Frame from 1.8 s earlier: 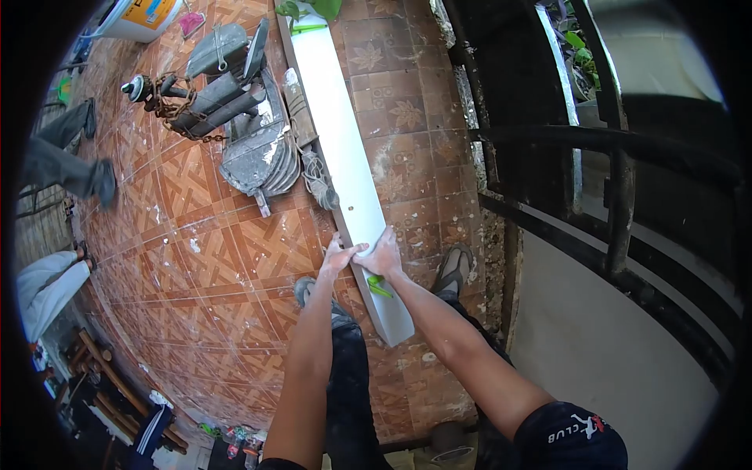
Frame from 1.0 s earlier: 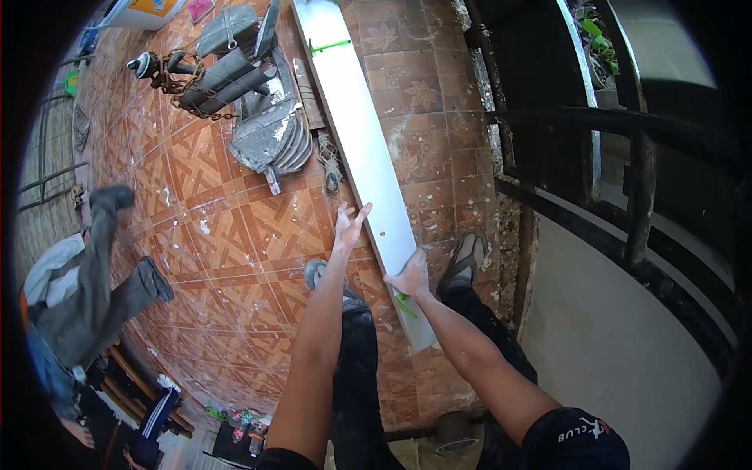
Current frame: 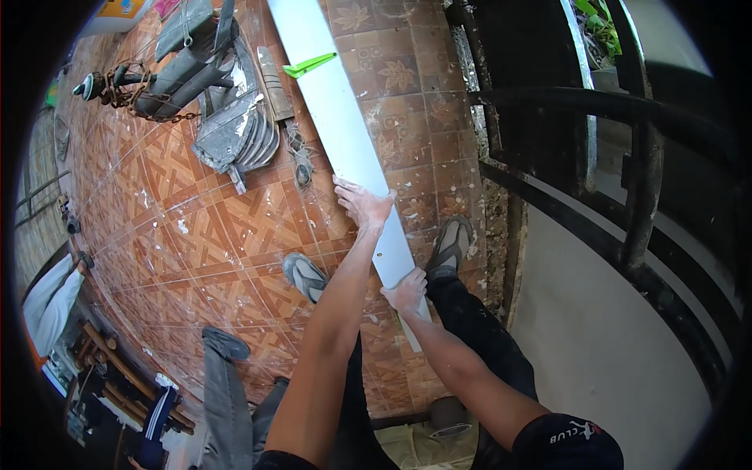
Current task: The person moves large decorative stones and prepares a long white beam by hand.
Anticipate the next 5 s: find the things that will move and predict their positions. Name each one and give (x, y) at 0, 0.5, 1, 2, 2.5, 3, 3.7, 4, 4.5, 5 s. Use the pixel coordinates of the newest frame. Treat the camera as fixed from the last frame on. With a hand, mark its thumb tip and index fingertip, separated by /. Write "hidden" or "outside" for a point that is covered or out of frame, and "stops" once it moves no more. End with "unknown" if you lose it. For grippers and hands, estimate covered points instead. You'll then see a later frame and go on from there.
long white beam with green ties: (355, 155) (422, 151) (431, 162) (430, 98) stops
grey boat-shaped sculpture with rusty chain: (211, 85) (211, 85) (211, 85) (211, 85) (211, 85) (223, 83) (307, 44) (334, 34) (336, 27) (341, 36)
flat cleaver-shaped ornament with grey handle: (284, 114) (284, 114) (284, 114) (353, 109) (339, 86) (339, 86) (339, 86) (356, 108) (386, 149) (383, 147)
left hand: (391, 192)/(334, 178) (439, 179)/(394, 142) (370, 196)/(344, 186) (235, 197)/(233, 191) (192, 143)/(186, 144) (212, 143)/(200, 121) (294, 107)/(270, 84) (321, 94)/(289, 69) (333, 101)/(304, 91) (336, 101)/(307, 89)
right hand: (387, 289)/(414, 272) (399, 267)/(435, 255) (408, 244)/(447, 229) (385, 168)/(397, 168) (258, 103)/(291, 90) (257, 95)/(274, 85) (343, 61)/(346, 61) (371, 54)/(375, 54) (377, 129)/(394, 123) (369, 155)/(386, 146)

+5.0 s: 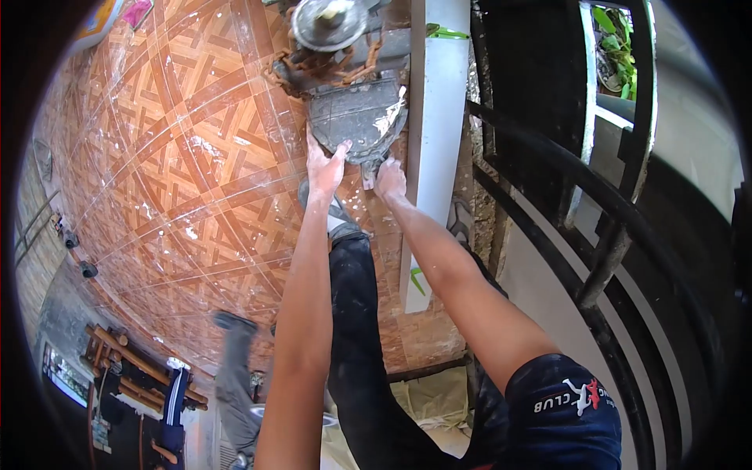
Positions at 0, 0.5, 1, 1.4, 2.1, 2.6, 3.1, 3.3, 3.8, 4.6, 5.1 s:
long white beam with green ties: (437, 141) (437, 141) (437, 141) (437, 141) (440, 143) (437, 138) (440, 119) stops
grey boat-shaped sculpture with rusty chain: (350, 68) (351, 66) (332, 65) (343, 62) (346, 62) (343, 59) (357, 40) stops
flat cleaver-shaped ornament with grey handle: (386, 159) (383, 152) (392, 122) (389, 142) (388, 148) (388, 148) (388, 148) (388, 148) (388, 148) (388, 148) hidden
left hand: (348, 143)/(315, 122) (348, 142)/(321, 121) (337, 144)/(315, 122) (347, 143)/(321, 122) (345, 143)/(318, 121) (342, 144)/(316, 122) (344, 297)/(296, 278) (358, 399)/(323, 387) (397, 457)/(389, 444) (282, 454)/(280, 440) (186, 430)/(189, 418)
right hand: (374, 172)/(390, 162) (375, 171)/(391, 161) (382, 180)/(399, 167) (395, 172)/(400, 168) (425, 166)/(470, 149) (420, 167)/(464, 145) (470, 212)/(489, 185) (503, 266)/(509, 254) (468, 382)/(477, 368) outside/(442, 464) (264, 438)/(281, 410)

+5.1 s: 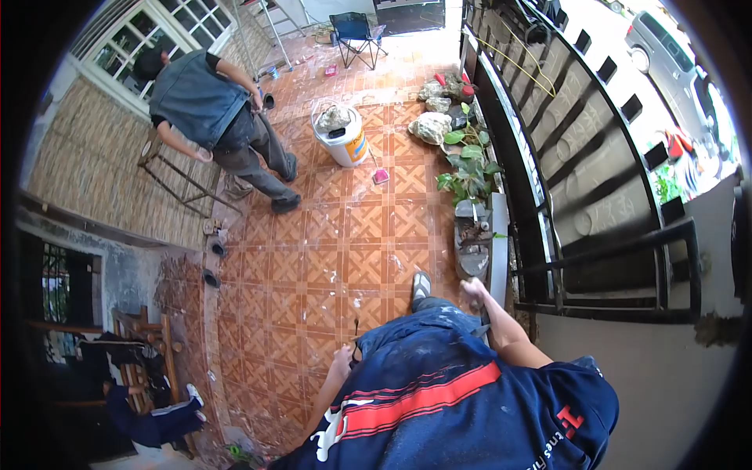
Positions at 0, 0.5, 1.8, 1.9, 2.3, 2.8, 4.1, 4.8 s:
white bucket holding a stone: (341, 135) (341, 135) (344, 144) (345, 144) (344, 143) (351, 130) (373, 52) (330, 51)
left hand: (342, 348)/(344, 348) (343, 168)/(348, 169) (345, 107)/(341, 112) (350, 110)/(347, 116) (360, 116)/(361, 122) (377, 131)/(378, 137) (284, 91)/(286, 95) (269, 83)/(274, 87)
right hand: (460, 284)/(462, 288) (413, 165)/(413, 170) (319, 108)/(315, 110) (323, 110)/(323, 113) (333, 107)/(336, 109) (336, 101)/(342, 102) (361, 31)/(364, 32) (323, 37)/(326, 38)

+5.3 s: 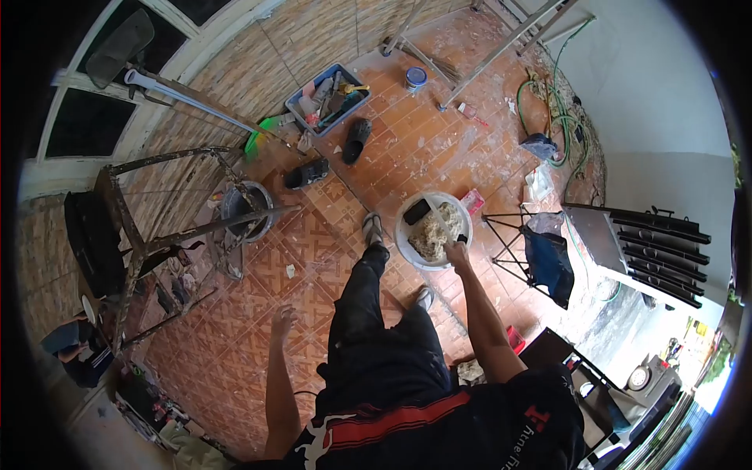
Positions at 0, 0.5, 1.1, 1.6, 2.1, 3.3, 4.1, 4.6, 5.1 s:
white bucket holding a stone: (434, 231) (396, 188) (391, 183) (386, 179) (384, 164) stops
left hand: (289, 310)/(292, 306) (291, 313)/(293, 310) (293, 317)/(295, 315) (294, 279)/(295, 278) (356, 246)/(355, 248) (506, 346)/(500, 341) (472, 403)/(474, 397) (459, 414)/(463, 408) (459, 418)/(463, 413)
right hand: (444, 244)/(447, 250) (395, 182)/(403, 184) (394, 178)/(398, 178) (397, 184)/(404, 176) (447, 341)/(444, 340) (384, 394)/(380, 380) (367, 419)/(366, 415) (381, 384)/(379, 380) (381, 379)/(381, 379)

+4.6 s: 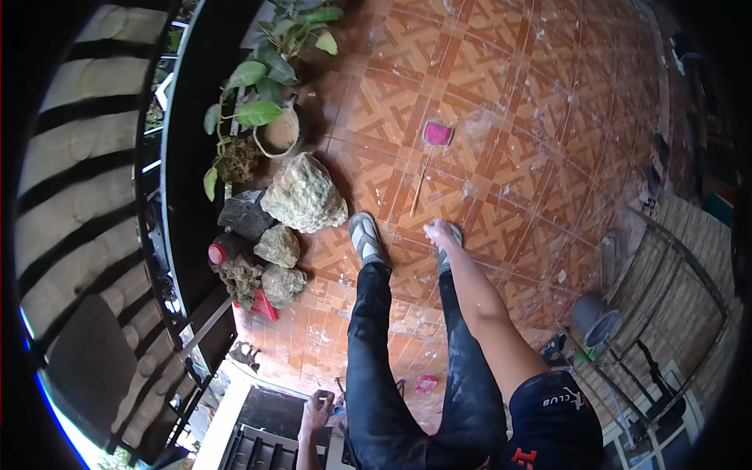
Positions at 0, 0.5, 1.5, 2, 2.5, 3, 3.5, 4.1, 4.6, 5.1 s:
small pink net with thin handle: (437, 135) (433, 139) (530, 422) (528, 414) (515, 406) (514, 400) (514, 400) (514, 400) hidden hidden
left hand: (332, 395)/(331, 395) (300, 367)/(301, 369) (434, 398)/(424, 390) (552, 420)/(547, 411) (527, 415)/(520, 406) (542, 419)/(538, 412) (533, 467)/(525, 467) outside outside outside
right hand: (423, 227)/(428, 230) (413, 211)/(413, 211) (506, 440)/(502, 436) (520, 428)/(517, 424) (516, 414)/(512, 411) (512, 424)/(502, 427) outside/(444, 465) outside outside (574, 387)/(574, 388)

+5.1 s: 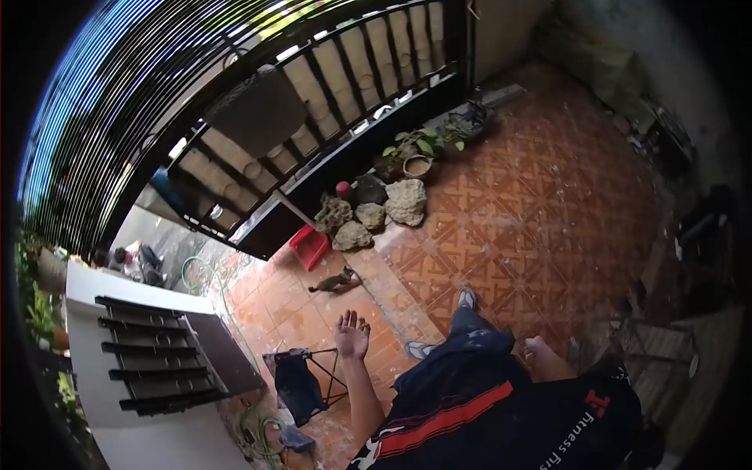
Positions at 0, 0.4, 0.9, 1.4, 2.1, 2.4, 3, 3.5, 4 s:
left hand: (342, 317)/(350, 311) (451, 233)/(459, 233) (538, 177)/(540, 183) (562, 112)/(564, 113) (601, 90)/(604, 91) (597, 82)/(599, 82) (623, 74)/(624, 74) (640, 83)/(640, 83) (663, 104)/(663, 104)
right hand: (529, 345)/(529, 351) (527, 340)/(526, 341) (585, 227)/(581, 229) (591, 252)/(588, 254) (622, 166)/(618, 169) (633, 131)/(630, 133) (624, 145)/(622, 146) (649, 133)/(648, 133) (663, 145)/(662, 145)

